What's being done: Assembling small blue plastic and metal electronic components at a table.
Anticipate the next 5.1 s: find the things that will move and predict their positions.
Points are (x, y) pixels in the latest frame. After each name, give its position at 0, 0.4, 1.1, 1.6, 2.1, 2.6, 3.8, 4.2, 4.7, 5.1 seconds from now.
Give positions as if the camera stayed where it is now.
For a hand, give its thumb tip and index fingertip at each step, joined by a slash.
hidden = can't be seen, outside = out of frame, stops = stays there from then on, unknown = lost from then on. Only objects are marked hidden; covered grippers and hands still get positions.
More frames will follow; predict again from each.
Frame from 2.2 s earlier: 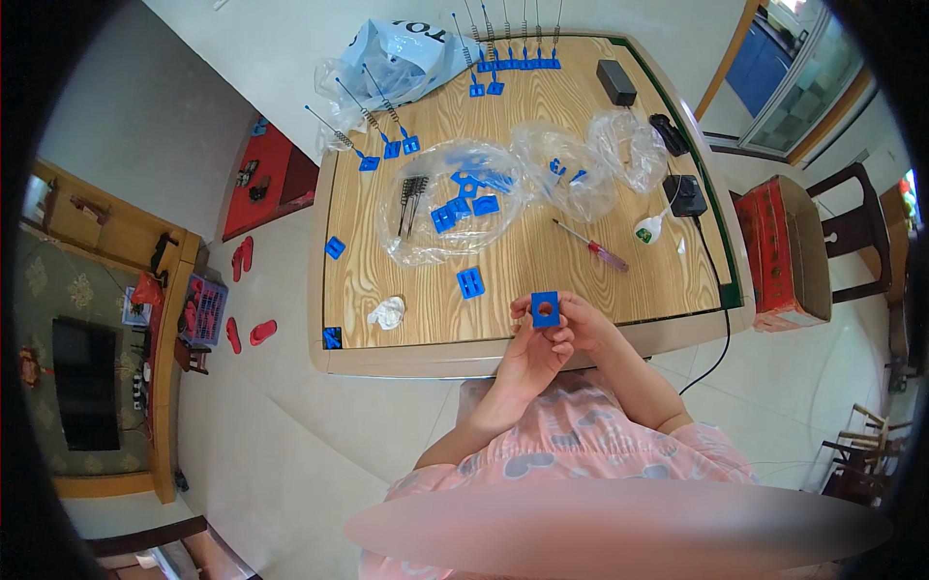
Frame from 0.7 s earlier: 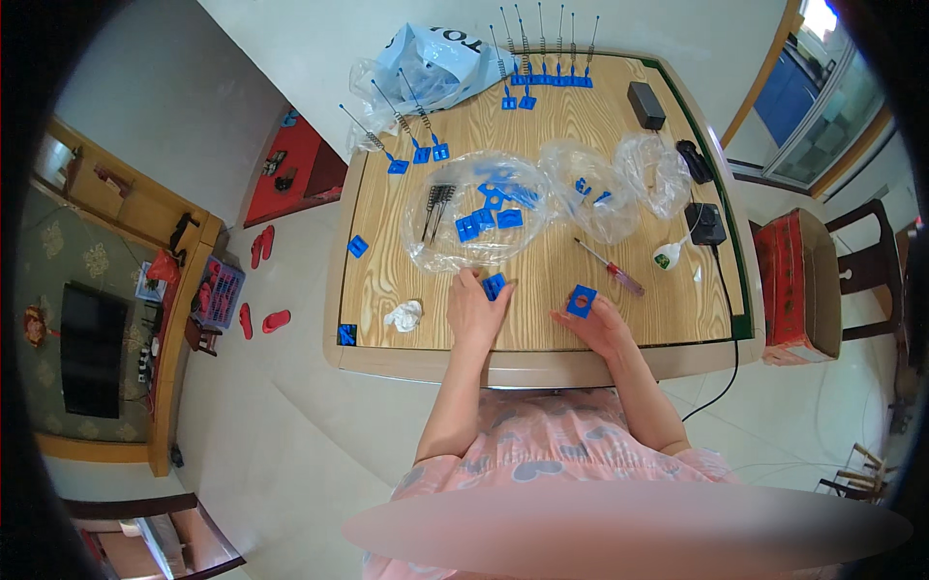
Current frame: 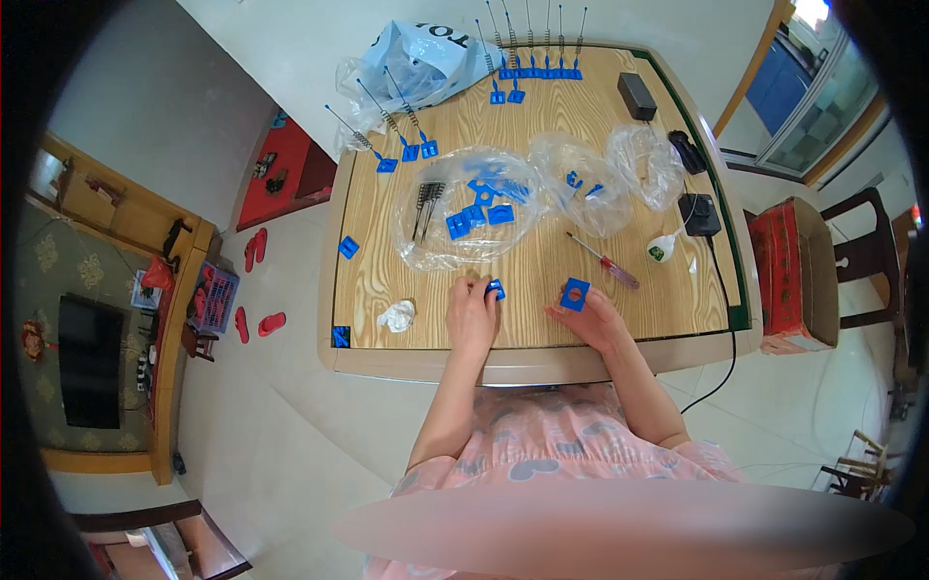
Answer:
blue plastic plate with round hole: (575, 294) (576, 293) (544, 292) (506, 288) (499, 287) (498, 288) (502, 290) (499, 292) stops
left hand: (497, 293)/(487, 279) (490, 310)/(488, 289) (500, 312)/(497, 289) (500, 297)/(495, 274) (496, 300)/(489, 280) (495, 300)/(487, 280) stops
right hand: (590, 295)/(570, 286) (593, 291)/(571, 285) (558, 303)/(545, 279) (510, 305)/(503, 276) (501, 301)/(495, 280) (498, 306)/(495, 281) unknown

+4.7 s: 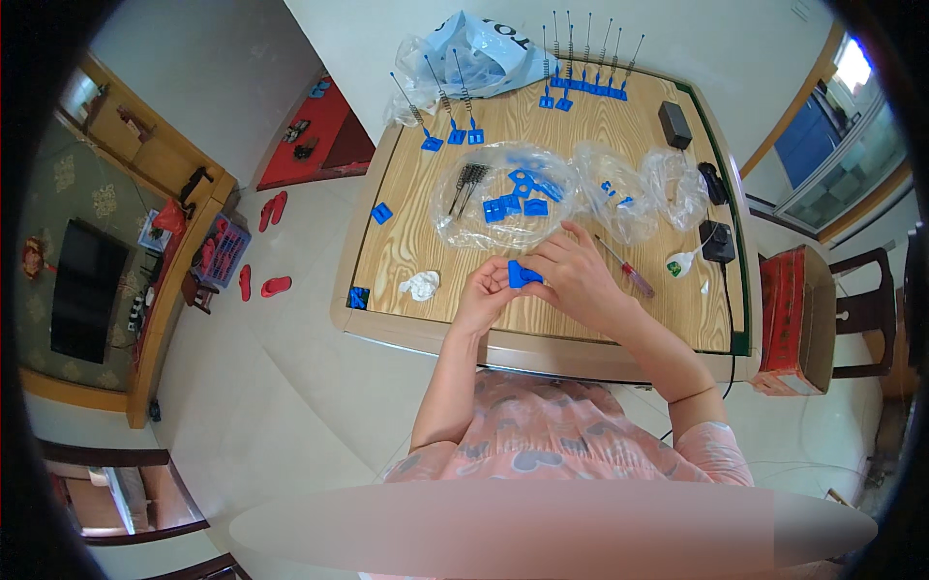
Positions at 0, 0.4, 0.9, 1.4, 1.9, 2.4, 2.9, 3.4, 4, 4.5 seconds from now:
blue plastic plate with round hole: (530, 275) (526, 275) (527, 276) (525, 277) (523, 273) (517, 277) stops
left hand: (520, 288)/(515, 268) (517, 287)/(512, 267) (517, 288)/(511, 267) (517, 288)/(510, 268) (514, 286)/(512, 265) (506, 272)/(506, 264) (497, 273)/(501, 265) (507, 277)/(510, 266) (500, 267)/(509, 266) (503, 270)/(510, 264)
right hand: (530, 292)/(528, 267) (528, 292)/(524, 267) (530, 293)/(523, 265) (528, 293)/(522, 268) (525, 291)/(520, 264) (518, 294)/(513, 264) (534, 275)/(534, 247) (535, 272)/(532, 264) (533, 289)/(531, 258) (533, 291)/(528, 261)

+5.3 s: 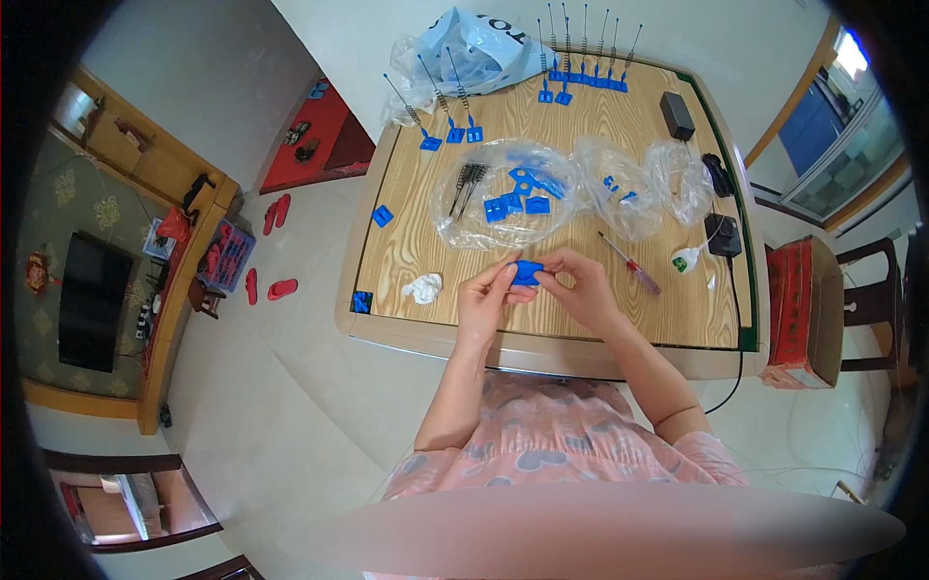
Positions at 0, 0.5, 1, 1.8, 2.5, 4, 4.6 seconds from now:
blue plastic plate with round hole: (527, 274) (532, 274) (533, 277) (525, 273) (541, 276) (553, 275) (551, 272)
blue slotted plastic plate: (527, 273) (532, 274) (533, 277) (525, 273) (541, 276) (552, 275) (551, 272)
left hand: (513, 270)/(519, 253) (530, 277)/(531, 263) (516, 267)/(534, 284) (524, 278)/(527, 260) (549, 289)/(543, 263) (556, 289)/(558, 263) (556, 284)/(554, 258)
right hand: (540, 276)/(541, 264) (547, 263)/(546, 258) (541, 263)/(540, 267) (547, 274)/(535, 266) (551, 274)/(550, 273) (559, 270)/(563, 273) (562, 266)/(559, 268)

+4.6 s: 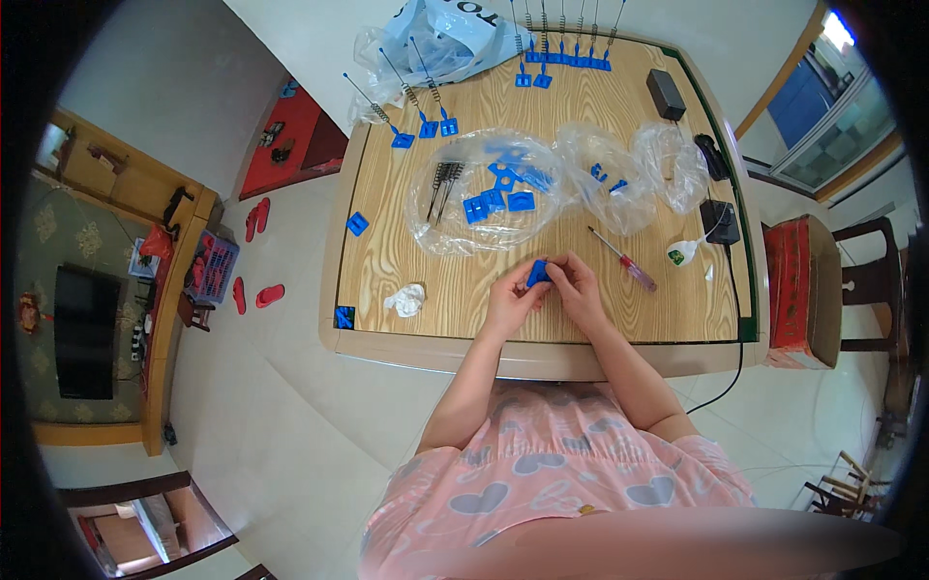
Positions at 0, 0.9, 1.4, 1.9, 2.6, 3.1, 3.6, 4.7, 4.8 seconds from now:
blue plastic plate with round hole: (539, 273) (536, 269) (534, 270) (528, 269) (527, 263) (551, 248) (562, 280) stops
blue slotted plastic plate: (539, 273) (536, 269) (534, 270) (528, 269) (527, 263) (551, 248) (562, 280) stops
crumpled white tissue: (405, 300) (405, 300) (405, 300) (405, 300) (405, 300) (405, 300) (405, 300) (454, 305) (463, 310)
left hand: (545, 286)/(542, 258) (540, 282)/(536, 256) (540, 282)/(535, 255) (520, 265)/(533, 259) (516, 261)/(534, 266) (528, 269)/(529, 259) (476, 294)/(472, 296) (449, 301)/(448, 285) (457, 306)/(456, 292)
right hand: (550, 266)/(548, 268) (555, 264)/(546, 264) (547, 270)/(542, 266) (548, 268)/(539, 268) (539, 265)/(532, 255) (565, 248)/(553, 238) (565, 281)/(565, 266) (474, 303)/(471, 294) (474, 302)/(475, 293)

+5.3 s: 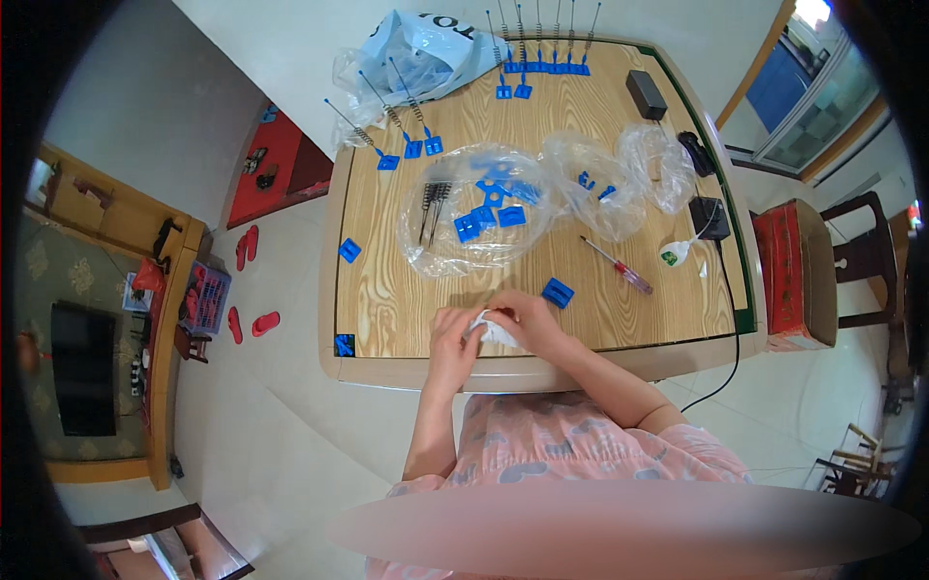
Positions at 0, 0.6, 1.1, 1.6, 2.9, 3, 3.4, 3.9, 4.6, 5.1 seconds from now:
crumpled white tissue: (492, 331) (492, 341) (493, 346) (494, 341) (491, 366) (489, 366) (480, 361) (446, 331) (468, 343) (479, 341)
left hand: (485, 323)/(477, 320) (491, 335)/(484, 331) (487, 338)/(488, 332) (490, 332)/(484, 326) (488, 346)/(477, 348) (481, 345)/(469, 349) (474, 346)/(461, 347) (429, 318)/(425, 316) (445, 321)/(438, 319) (469, 322)/(466, 310)
right hand: (493, 317)/(493, 311) (495, 329)/(493, 321) (509, 333)/(503, 326) (518, 314)/(509, 311) (512, 341)/(514, 340) (511, 341)/(511, 339) (514, 329)/(512, 331) (520, 292)/(502, 289) (458, 317)/(453, 312) (482, 316)/(477, 304)

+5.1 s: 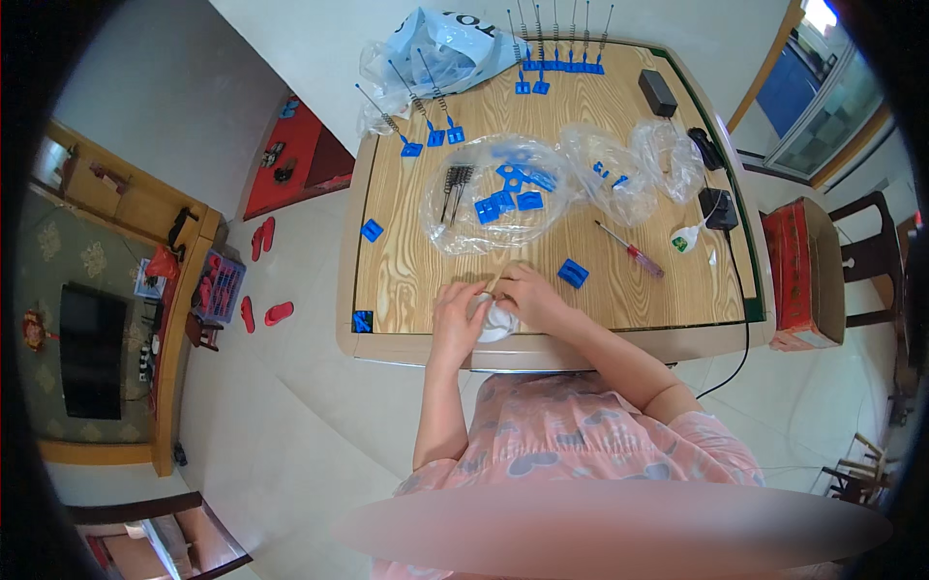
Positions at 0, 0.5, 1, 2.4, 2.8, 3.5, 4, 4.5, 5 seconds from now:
crumpled white tissue: (495, 318) (474, 307) (482, 320) (472, 322) (464, 324) (447, 304) stops
left hand: (485, 299)/(483, 288) (466, 301)/(457, 301) (467, 312)/(461, 303) (467, 313)/(467, 298) (458, 314)/(455, 305) (440, 295)/(439, 285) (436, 295)/(429, 287) (532, 296)/(504, 253) (458, 247)/(517, 210)
right hand: (498, 295)/(494, 283) (490, 299)/(491, 288) (483, 301)/(483, 292) (490, 309)/(489, 302) (491, 310)/(488, 306) (502, 284)/(488, 268) (501, 280)/(492, 274) (532, 254)/(503, 244) (526, 376)/(505, 346)

